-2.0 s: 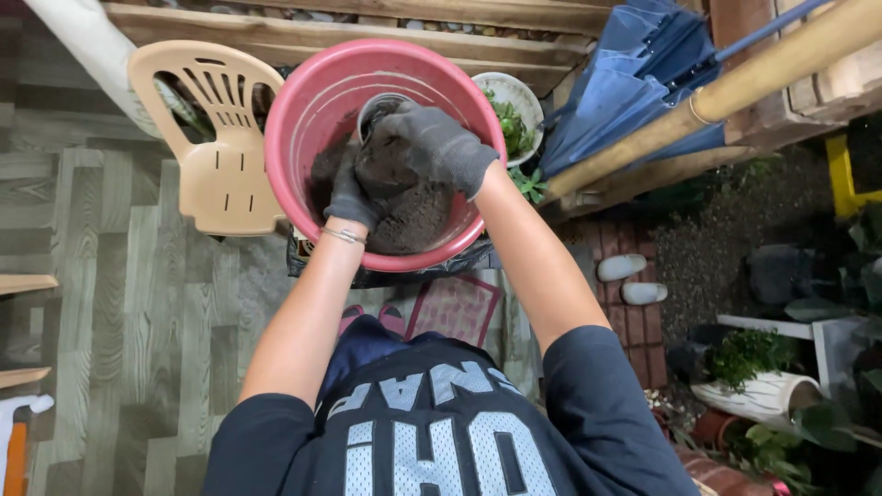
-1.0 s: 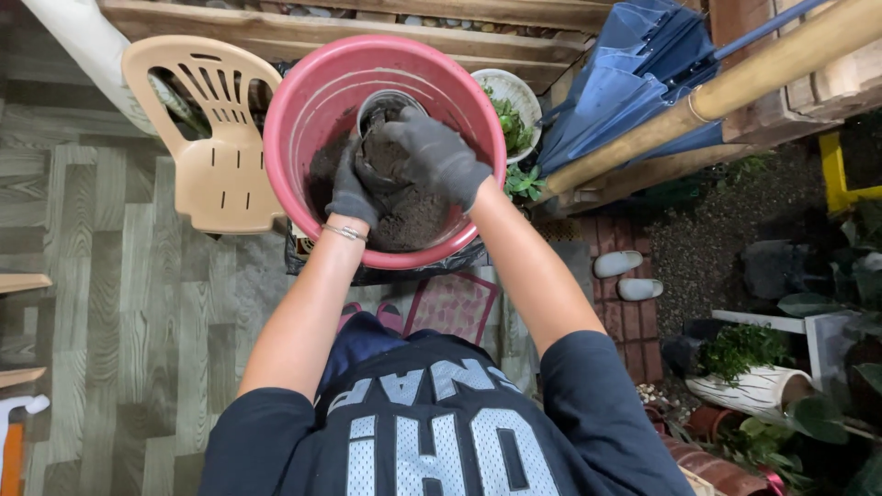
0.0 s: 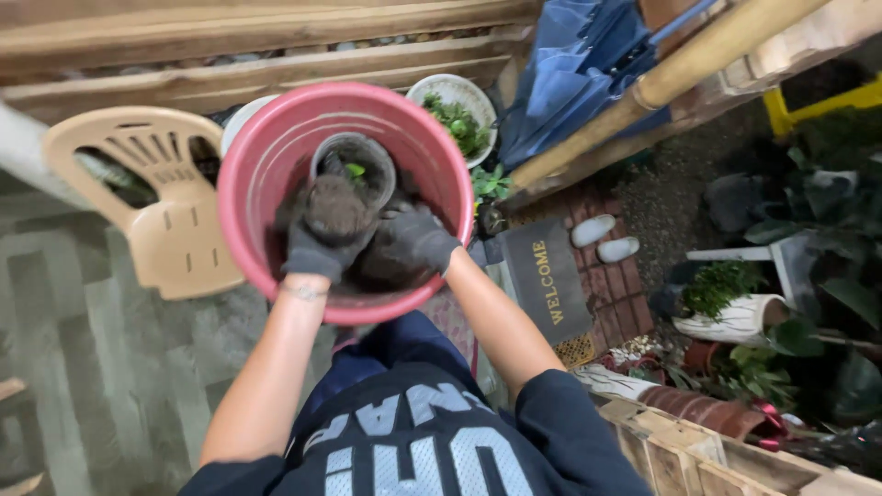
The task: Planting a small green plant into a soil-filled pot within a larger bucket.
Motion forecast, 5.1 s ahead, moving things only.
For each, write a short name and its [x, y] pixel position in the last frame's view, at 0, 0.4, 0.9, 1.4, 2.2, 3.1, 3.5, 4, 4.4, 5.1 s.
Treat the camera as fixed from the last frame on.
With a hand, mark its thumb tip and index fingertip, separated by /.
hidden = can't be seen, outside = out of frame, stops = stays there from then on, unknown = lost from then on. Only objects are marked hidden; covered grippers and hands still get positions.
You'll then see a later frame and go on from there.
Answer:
small black soil-filled nursery bag: [335, 209] [286, 249] [285, 321] [294, 312] [326, 256] [364, 248] [369, 250] [367, 238] [364, 241] [359, 242]
small green plant cutting: hidden hidden hidden hidden [452, 123] [394, 230] [404, 233] [363, 252] [358, 256] [352, 261]
left hand: [302, 197]/[336, 177] [314, 169]/[345, 152] [270, 276]/[296, 252] [306, 241]/[328, 220] [291, 247]/[320, 230] [329, 228]/[367, 210] [332, 228]/[376, 215] [331, 221]/[371, 208] stops
right hand: [384, 252]/[378, 235] [458, 136]/[452, 131] [444, 142]/[441, 136] [453, 126]/[455, 129] [480, 123]/[483, 121] [394, 251]/[421, 205] [407, 238]/[413, 197] [380, 253]/[372, 232] [375, 249]/[362, 240] [369, 249]/[352, 237]

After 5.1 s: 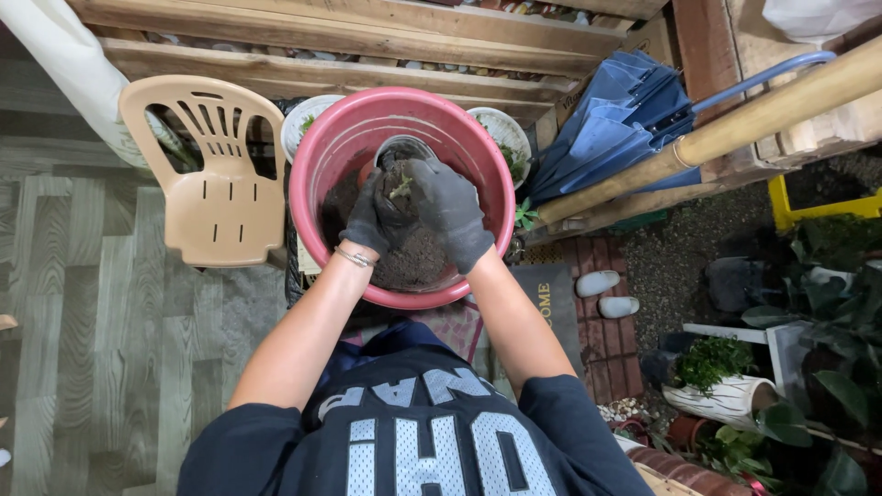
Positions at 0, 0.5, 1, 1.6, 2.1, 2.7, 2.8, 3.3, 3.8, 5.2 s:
left hand: [375, 171]/[408, 169] [376, 169]/[408, 171] [367, 162]/[405, 160] [382, 170]/[411, 174] [391, 164]/[417, 170] [388, 165]/[404, 161] [387, 171]/[397, 164] [373, 163]/[392, 171] [380, 176]/[386, 166] [386, 176]/[395, 168]
right hand: [416, 181]/[406, 166] [414, 186]/[398, 169] [432, 199]/[446, 148] [399, 227]/[425, 170] [424, 198]/[429, 157] [425, 184]/[413, 158] [437, 168]/[403, 160] [411, 174]/[395, 162] [402, 179]/[389, 166] [431, 180]/[413, 162]

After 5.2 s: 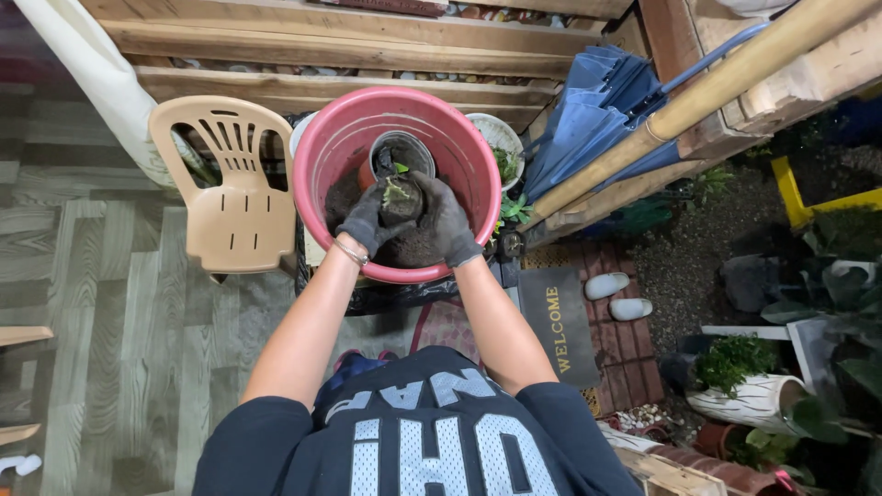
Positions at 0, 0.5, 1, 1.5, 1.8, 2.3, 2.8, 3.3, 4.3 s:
small black soil-filled nursery bag: [400, 201] [396, 208] [403, 220] [402, 226] [404, 222] [405, 211] stops
small green plant cutting: [394, 192] [393, 199] [404, 210] [403, 217] [405, 212] [408, 199] [405, 192] [404, 193] [402, 200]
left hand: [383, 186]/[392, 179] [385, 187]/[398, 180] [387, 191]/[400, 189] [393, 202]/[399, 194] [394, 202]/[402, 196] [379, 196]/[388, 185] [400, 208]/[392, 180] stops
right hand: [425, 187]/[407, 171] [409, 191]/[398, 178] [412, 192]/[404, 178] [413, 197]/[403, 191] [410, 202]/[403, 194] [421, 186]/[405, 183] [408, 209]/[409, 174] [404, 208]/[405, 183] [419, 197]/[411, 184]

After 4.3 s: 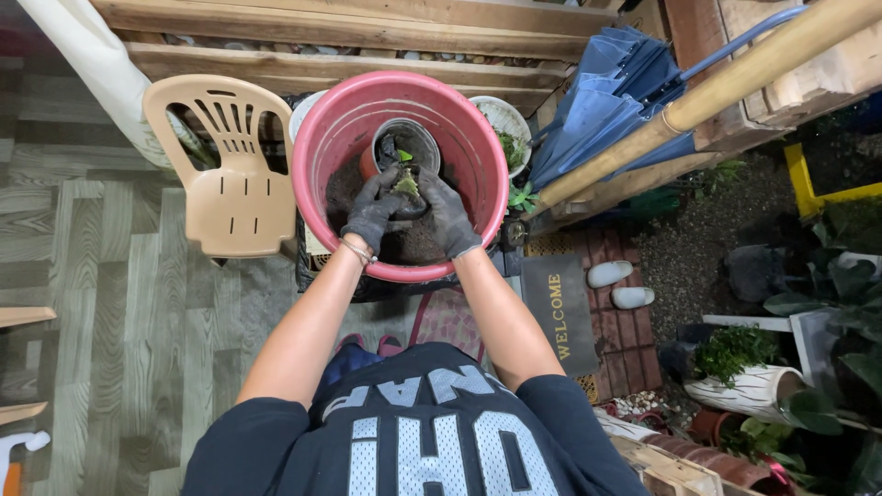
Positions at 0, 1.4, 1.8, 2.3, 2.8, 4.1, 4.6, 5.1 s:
small green plant cutting: [407, 185] [407, 184] [406, 187] [412, 164] [394, 166] [414, 191] [415, 193] [410, 172]
left hand: [402, 199]/[396, 170] [392, 194]/[397, 178] [392, 200]/[398, 179] [370, 171]/[387, 172] [361, 168]/[386, 164] [405, 205]/[404, 188] [405, 205]/[404, 192] [387, 183]/[390, 173]
right hand: [424, 182]/[417, 168] [405, 196]/[411, 168] [405, 201]/[409, 169] [408, 201]/[421, 161] [399, 211]/[413, 161] [424, 187]/[420, 168] [426, 187]/[418, 171] [407, 198]/[419, 160]

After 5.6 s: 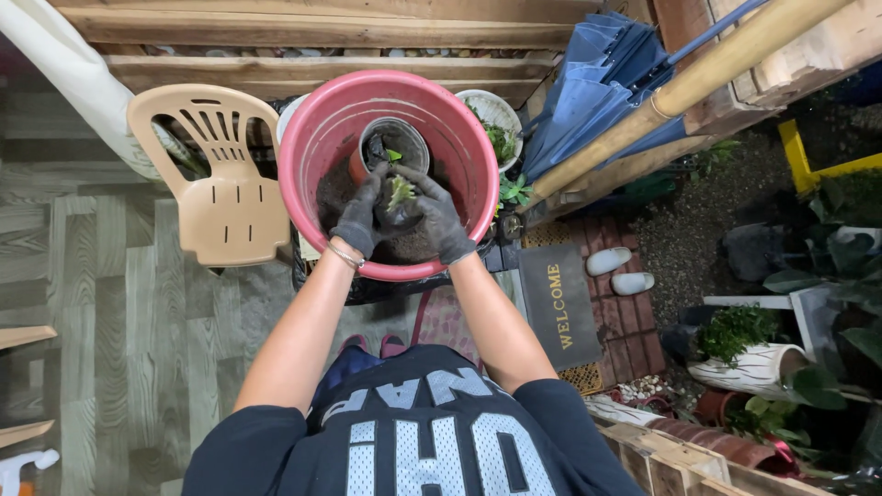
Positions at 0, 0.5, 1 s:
left hand: [371, 176]/[387, 165] [381, 182]/[389, 169] [382, 193]/[384, 178]
right hand: [414, 208]/[396, 171] [400, 202]/[398, 176] [394, 204]/[392, 191]

